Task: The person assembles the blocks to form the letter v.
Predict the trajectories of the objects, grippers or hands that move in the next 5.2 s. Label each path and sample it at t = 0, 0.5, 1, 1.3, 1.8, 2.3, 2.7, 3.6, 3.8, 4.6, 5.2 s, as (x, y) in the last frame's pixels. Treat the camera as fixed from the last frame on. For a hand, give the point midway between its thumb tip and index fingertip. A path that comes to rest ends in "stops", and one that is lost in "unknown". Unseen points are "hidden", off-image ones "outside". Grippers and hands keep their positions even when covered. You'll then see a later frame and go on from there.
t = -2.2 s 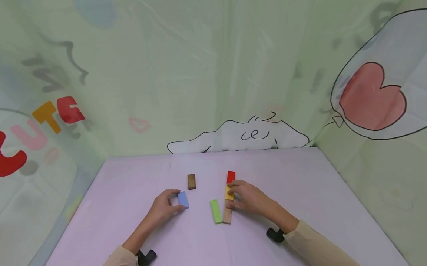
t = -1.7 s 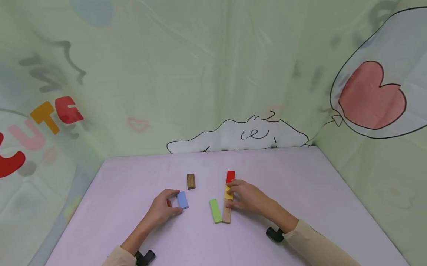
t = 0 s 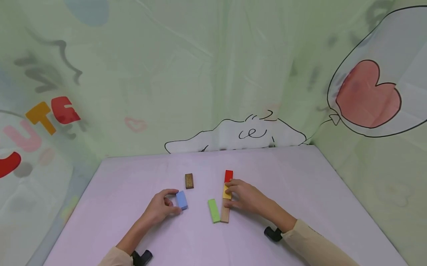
blue block: (181, 200) (185, 200) (188, 198) (190, 198) (193, 196) (195, 194) (196, 192) (203, 189) (204, 189) (208, 190) (209, 191)
left hand: (190, 200) (193, 200) (196, 199) (197, 198) (200, 196) (202, 194) (204, 193) (211, 189) (212, 189) (216, 191) (217, 192)

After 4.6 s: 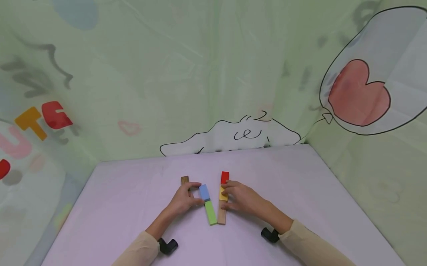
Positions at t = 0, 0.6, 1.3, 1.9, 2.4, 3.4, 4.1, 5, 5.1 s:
left hand: (212, 193) (213, 194) (214, 193) (208, 190) (204, 188) (191, 183) stops

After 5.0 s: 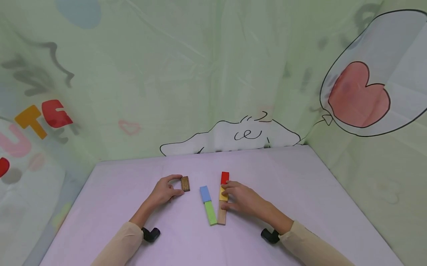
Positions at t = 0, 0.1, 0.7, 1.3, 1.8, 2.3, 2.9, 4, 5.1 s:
dark brown wooden block: (185, 184) (185, 184) (184, 185) (187, 183) (189, 181) (193, 180) (198, 179) stops
left hand: (193, 184) (193, 184) (192, 184) (194, 182) (197, 181) (201, 180) (206, 179) stops

